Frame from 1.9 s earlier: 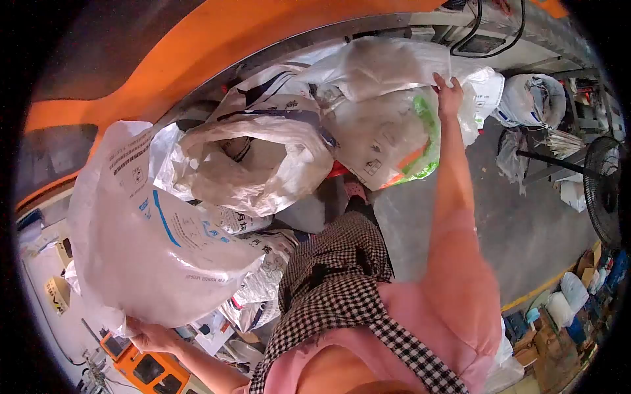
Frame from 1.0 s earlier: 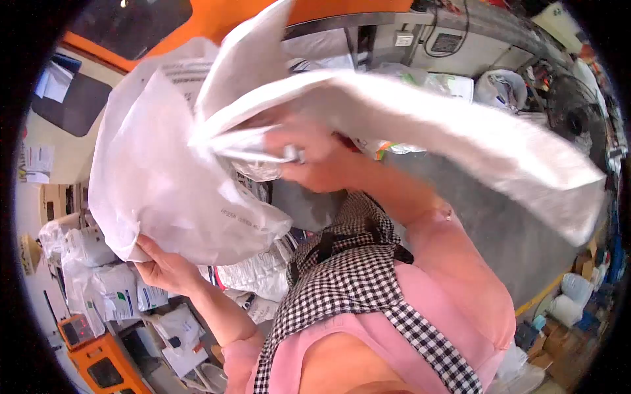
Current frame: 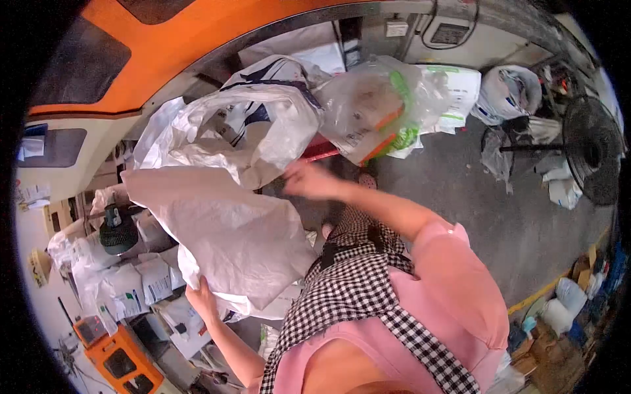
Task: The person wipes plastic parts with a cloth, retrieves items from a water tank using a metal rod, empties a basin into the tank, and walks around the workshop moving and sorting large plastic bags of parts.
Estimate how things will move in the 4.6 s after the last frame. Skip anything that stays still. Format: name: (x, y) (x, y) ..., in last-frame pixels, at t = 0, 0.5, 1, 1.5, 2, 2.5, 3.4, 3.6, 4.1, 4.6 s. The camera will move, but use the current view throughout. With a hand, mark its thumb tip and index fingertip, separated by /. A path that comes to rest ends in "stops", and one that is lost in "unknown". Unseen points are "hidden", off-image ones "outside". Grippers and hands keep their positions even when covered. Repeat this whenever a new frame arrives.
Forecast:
white woven sack with blue print: (251, 305) (236, 299) (241, 295) (256, 286) (238, 272) (403, 256) (557, 281) (566, 287) (603, 273) hidden
plain white woven sack: (232, 227) (223, 155) (227, 166) (209, 212) (224, 198) (437, 178) (570, 236) (580, 242) (584, 251) (607, 288)
green-orange sack with clear plastic liner: (375, 110) (370, 102) (381, 87) (441, 137) (451, 205) (483, 305) (552, 356) (564, 359) (578, 328) (572, 307)
left hand: (200, 277)/(197, 273) (197, 272)/(194, 274) (192, 266)/(189, 268) (185, 259)/(181, 254) (195, 231)/(190, 223) (418, 241)/(426, 227) (586, 259)/(588, 255) (591, 267)/(594, 263) (600, 268)/(601, 265) unknown
right hand: (293, 192)/(291, 167) (379, 107)/(393, 103) (408, 59)/(404, 60) (499, 187)/(489, 180) (478, 276)/(477, 267) (469, 331)/(469, 327) (536, 386)/(537, 384) (553, 388)/(554, 386) (569, 350)/(568, 347) (567, 317)/(561, 324)

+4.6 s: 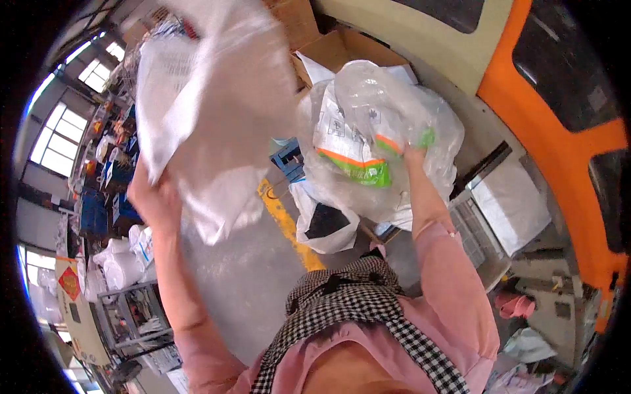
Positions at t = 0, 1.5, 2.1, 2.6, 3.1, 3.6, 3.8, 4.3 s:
plain white woven sack: (232, 113) (300, 99) stops
green-orange sack with clear plastic liner: (375, 138) (326, 174) stops
left hand: (167, 161)/(159, 139) (297, 377)/(292, 375) outside outside outside outside outside outside
right hand: (402, 140)/(425, 141) (320, 245)/(321, 243) (237, 318)/(236, 316) outside outside outside outside outside

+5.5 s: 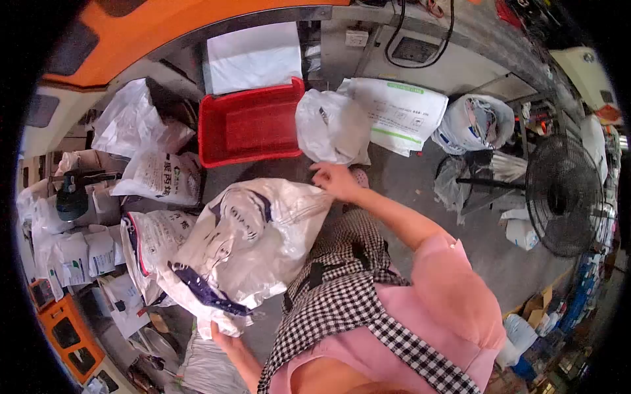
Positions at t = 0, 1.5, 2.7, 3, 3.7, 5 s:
white woven sack with navy band: (246, 246) (275, 236) (265, 282) (267, 285) (297, 365) outside
left hand: (212, 319)/(214, 308) (236, 301)/(237, 296) (263, 316)/(268, 318) (259, 302)/(269, 313) (269, 393)/outside outside
right hand: (318, 180)/(316, 170) (375, 90)/(374, 85) (272, 180)/(274, 183) (244, 192)/(245, 194) (243, 306)/(242, 305) (201, 386)/(200, 379)

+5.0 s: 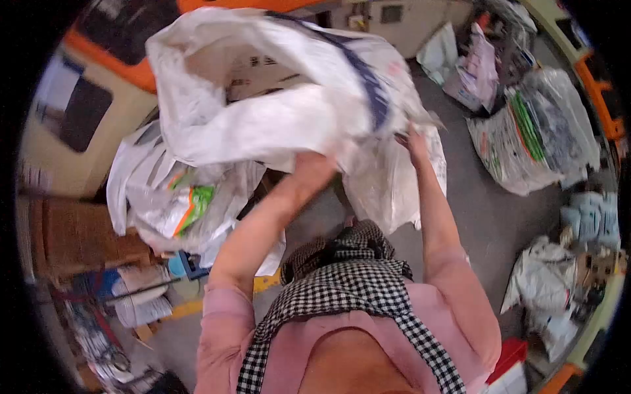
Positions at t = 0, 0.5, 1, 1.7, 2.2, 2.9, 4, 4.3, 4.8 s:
white woven sack with navy band: (296, 94) (284, 87) (291, 88) (310, 86) (310, 86) (310, 86) hidden hidden hidden
left hand: (334, 148)/(338, 129) (295, 59)/(287, 57) (288, 100)/(292, 94) (302, 110)/(297, 120) (341, 233)/(342, 224) (489, 248)/(485, 242) (594, 190)/(590, 189) (586, 186)/(583, 185) (599, 165)/(597, 165)
right hand: (409, 126)/(413, 126) (377, 187)/(380, 188) (345, 200)/(357, 202) (331, 239)/(337, 245) (334, 311)/(334, 315) (459, 316)/(453, 315) (574, 242)/(571, 243) (593, 224)/(592, 227) (606, 193)/(605, 193)

